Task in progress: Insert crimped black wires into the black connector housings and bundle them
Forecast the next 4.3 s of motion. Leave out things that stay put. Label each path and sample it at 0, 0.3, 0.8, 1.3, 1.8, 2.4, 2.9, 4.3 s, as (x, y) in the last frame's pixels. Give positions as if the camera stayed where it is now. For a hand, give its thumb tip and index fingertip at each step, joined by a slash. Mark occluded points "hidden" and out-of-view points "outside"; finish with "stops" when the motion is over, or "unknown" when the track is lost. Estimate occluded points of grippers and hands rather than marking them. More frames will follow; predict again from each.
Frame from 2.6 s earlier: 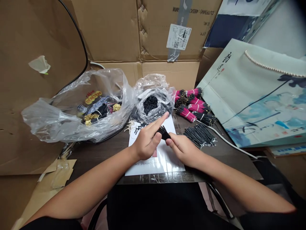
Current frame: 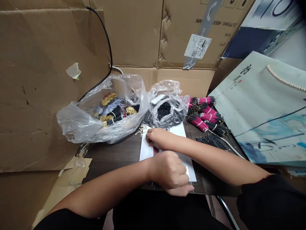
bundle of black crimped wires: (213, 142) (213, 142) (213, 142) (213, 142) (213, 142) (213, 142) (213, 142) (199, 144)
white rubber band: hidden hidden hidden (147, 139) (140, 147) (185, 164) (217, 180) (202, 145)
left hand: (192, 189)/(177, 178) (162, 147)/(155, 148) (152, 146)/(151, 146) (150, 141)/(151, 142) (142, 151)/(141, 153) (175, 163)/(173, 167) (212, 166)/(201, 164) (202, 151)/(200, 135)

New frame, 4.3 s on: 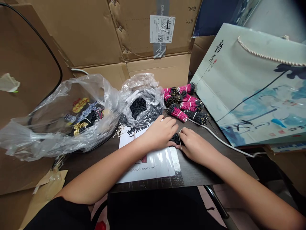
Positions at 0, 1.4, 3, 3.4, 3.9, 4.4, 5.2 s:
bundle of black crimped wires: (176, 138) (156, 147) (145, 140) (141, 142) (136, 140) (123, 139) (127, 140)
white rubber band: (180, 138) (162, 146) hidden (150, 150) (145, 148) (148, 146) (146, 150)
left hand: (179, 145)/(176, 128) (122, 143)/(130, 139) unknown
right hand: (178, 144)/(181, 143) (166, 149)/(163, 147) (147, 152)/(146, 150) (148, 150)/(146, 146) (142, 153)/(138, 139) (140, 158)/(139, 132) (132, 167)/(142, 129)

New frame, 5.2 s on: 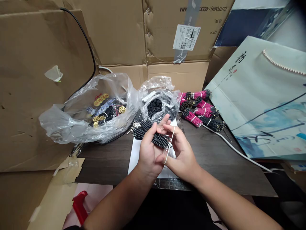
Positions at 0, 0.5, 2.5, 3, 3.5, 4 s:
bundle of black crimped wires: (151, 135) (155, 133) hidden (161, 147) (154, 139) (151, 139)
white rubber band: (170, 146) (165, 143) hidden hidden (174, 156) (166, 148)
left hand: (156, 124)/(168, 125) (164, 128)/(169, 136) unknown
right hand: (157, 159)/(165, 126) (163, 142)/(169, 130) (177, 193)/(185, 198) (193, 160)/(187, 162) (176, 162)/(176, 154) (163, 159)/(163, 144)

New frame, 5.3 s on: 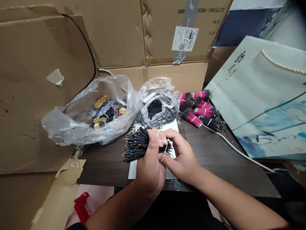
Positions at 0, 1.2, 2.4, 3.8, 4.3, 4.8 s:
bundle of black crimped wires: (146, 145) (160, 134) (175, 136) (171, 142) stops
white rubber band: (164, 146) (166, 135) hidden (175, 146) (176, 146) (175, 144)
left hand: (151, 133)/(162, 147) (163, 148)/(169, 135) (175, 149)/(168, 157) (170, 127)/(172, 128) (162, 122)/(176, 132) (157, 123)/(173, 135)
right hand: (157, 156)/(160, 140) (167, 145)/(170, 136) (172, 144)/(169, 147) (180, 134)/(170, 139) (180, 133)/(174, 140) (188, 127)/(177, 126)

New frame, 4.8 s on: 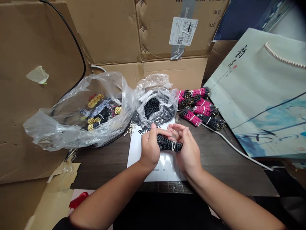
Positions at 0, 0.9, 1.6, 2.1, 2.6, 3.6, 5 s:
bundle of black crimped wires: (168, 144) (158, 141) (174, 145) (173, 139) (173, 139) (175, 140) (171, 146)
white rubber band: (174, 146) (165, 142) (176, 142) (173, 136) (174, 136) (176, 136) (177, 147)
left hand: (154, 124)/(171, 137) (136, 123)/(158, 136) (177, 146)/(180, 152) (176, 138)/(176, 143) (177, 139)/(174, 145) (179, 140)/(177, 144) (166, 130)/(170, 141)
right hand: (187, 128)/(175, 126) (172, 145)/(168, 138) (182, 139)/(177, 130) (183, 139)/(180, 135) (181, 135)/(181, 137) (184, 141)/(183, 141) (179, 147)/(180, 147)

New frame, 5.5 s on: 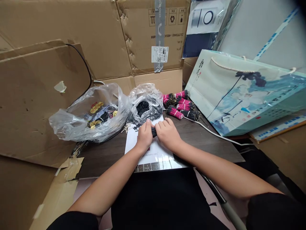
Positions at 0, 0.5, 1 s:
right hand: (158, 129)/(158, 130) (161, 134)/(157, 129) (162, 136)/(163, 132)

